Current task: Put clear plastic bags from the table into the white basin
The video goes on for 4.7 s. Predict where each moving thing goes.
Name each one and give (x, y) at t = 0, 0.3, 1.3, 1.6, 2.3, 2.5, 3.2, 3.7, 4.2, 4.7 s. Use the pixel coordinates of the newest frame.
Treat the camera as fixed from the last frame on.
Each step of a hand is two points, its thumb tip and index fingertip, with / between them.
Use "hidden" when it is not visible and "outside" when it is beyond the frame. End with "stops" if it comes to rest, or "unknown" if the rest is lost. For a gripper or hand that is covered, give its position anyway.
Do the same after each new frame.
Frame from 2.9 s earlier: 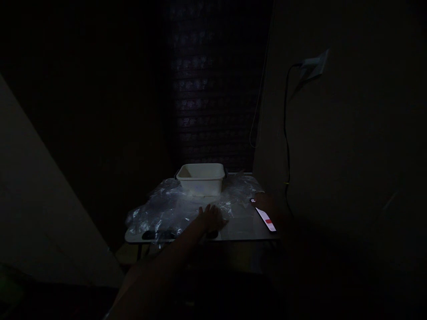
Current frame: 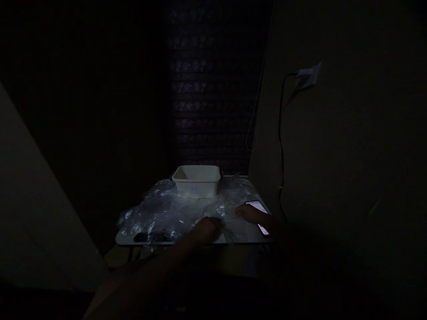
right hand: (243, 216)/(234, 217) (248, 221)/(240, 218) (239, 219)/(241, 222) (237, 223)/(243, 231) (235, 224)/(240, 231) (243, 214)/(244, 215) (230, 228)/(228, 218) (229, 227)/(227, 216) (231, 221)/(226, 214) (238, 209)/(233, 205)

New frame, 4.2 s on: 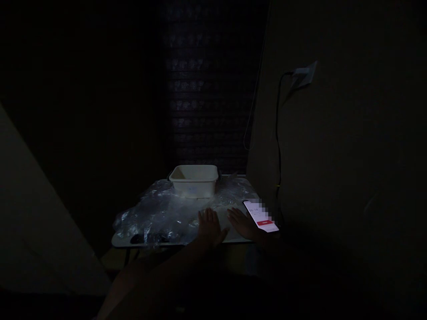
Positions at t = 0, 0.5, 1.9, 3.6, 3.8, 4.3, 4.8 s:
clear plastic bag: (223, 222) (225, 222) (215, 210) (225, 219) stops
left hand: (229, 229)/(217, 213) (231, 243)/(234, 234) (206, 201)/(211, 202) (210, 212)/(212, 215) (213, 219)/(215, 217) (210, 227)/(213, 217) (210, 226)/(210, 226)
right hand: (229, 220)/(224, 214) (236, 208)/(231, 204) (229, 203)/(227, 201) (238, 210)/(232, 204) (240, 207)/(234, 205) (233, 234)/(232, 210) (236, 233)/(232, 211)

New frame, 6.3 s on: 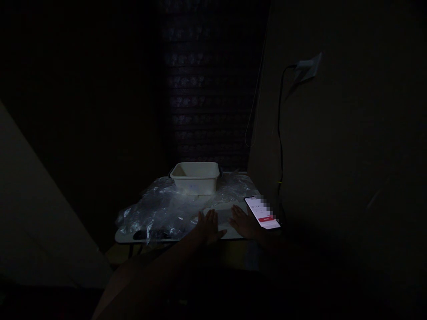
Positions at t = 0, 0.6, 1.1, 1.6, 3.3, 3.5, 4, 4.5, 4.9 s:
clear plastic bag: (224, 217) (230, 216) (231, 217) (229, 221) (227, 210) (228, 212) (227, 209) (226, 208) (226, 212)
left hand: (227, 230)/(218, 215) (223, 220)/(217, 220) (222, 224)/(219, 224) (220, 226)/(218, 227) (221, 208)/(222, 205) (222, 208)/(221, 208) (220, 206)/(222, 205) (217, 206)/(222, 204) (218, 206)/(218, 209)
right hand: (229, 221)/(230, 210) (241, 207)/(240, 200) (244, 212)/(246, 215) (238, 219)/(240, 221) (232, 200)/(230, 209) (229, 205)/(230, 206) (232, 206)/(231, 205) stops

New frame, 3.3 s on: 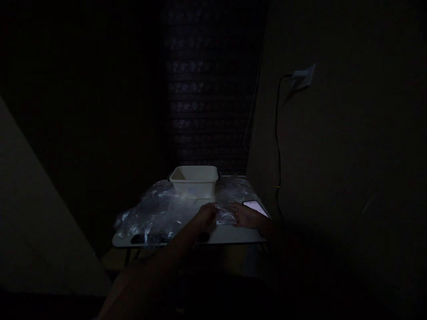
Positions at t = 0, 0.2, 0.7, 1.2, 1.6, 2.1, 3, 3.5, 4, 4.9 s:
clear plastic bag: (225, 214) (226, 216) (225, 213) (224, 212) (225, 216) (226, 222) (224, 226) stops
left hand: (220, 212)/(221, 208) (220, 212)/(219, 212) (218, 210)/(220, 209) (215, 210)/(220, 207) (216, 210)/(217, 213) (229, 236)/(225, 216) (228, 253)/(225, 222) unknown
right hand: (231, 204)/(229, 213) (228, 209)/(228, 210) (230, 210)/(229, 209) (232, 212)/(229, 205) (233, 210)/(230, 207) (230, 225)/(225, 213) unknown

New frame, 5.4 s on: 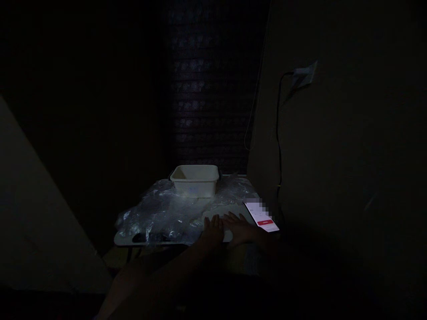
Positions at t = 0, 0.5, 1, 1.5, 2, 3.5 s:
clear plastic bag: (225, 225) (224, 223) (220, 215) (214, 201) (207, 193) (184, 187)
left hand: (225, 243)/(222, 221) (217, 216)/(215, 211) (215, 216)/(214, 214) (211, 202)/(210, 198) (210, 200)/(207, 198) (174, 191)/(171, 183)

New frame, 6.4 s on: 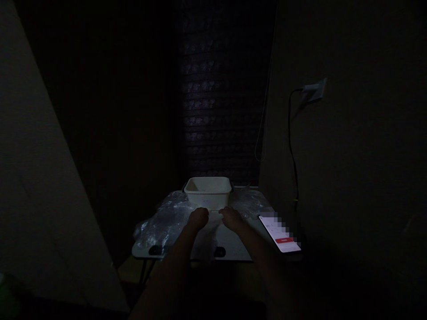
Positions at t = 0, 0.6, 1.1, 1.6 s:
clear plastic bag: (210, 220) (211, 220) (225, 207) (224, 216)
left hand: (205, 217)/(208, 215) (198, 220)/(205, 209) (215, 205)/(216, 207) (218, 205)/(216, 210)
right hand: (224, 218)/(219, 214) (221, 209)/(219, 211) (234, 203)/(231, 204) (226, 206)/(227, 197)

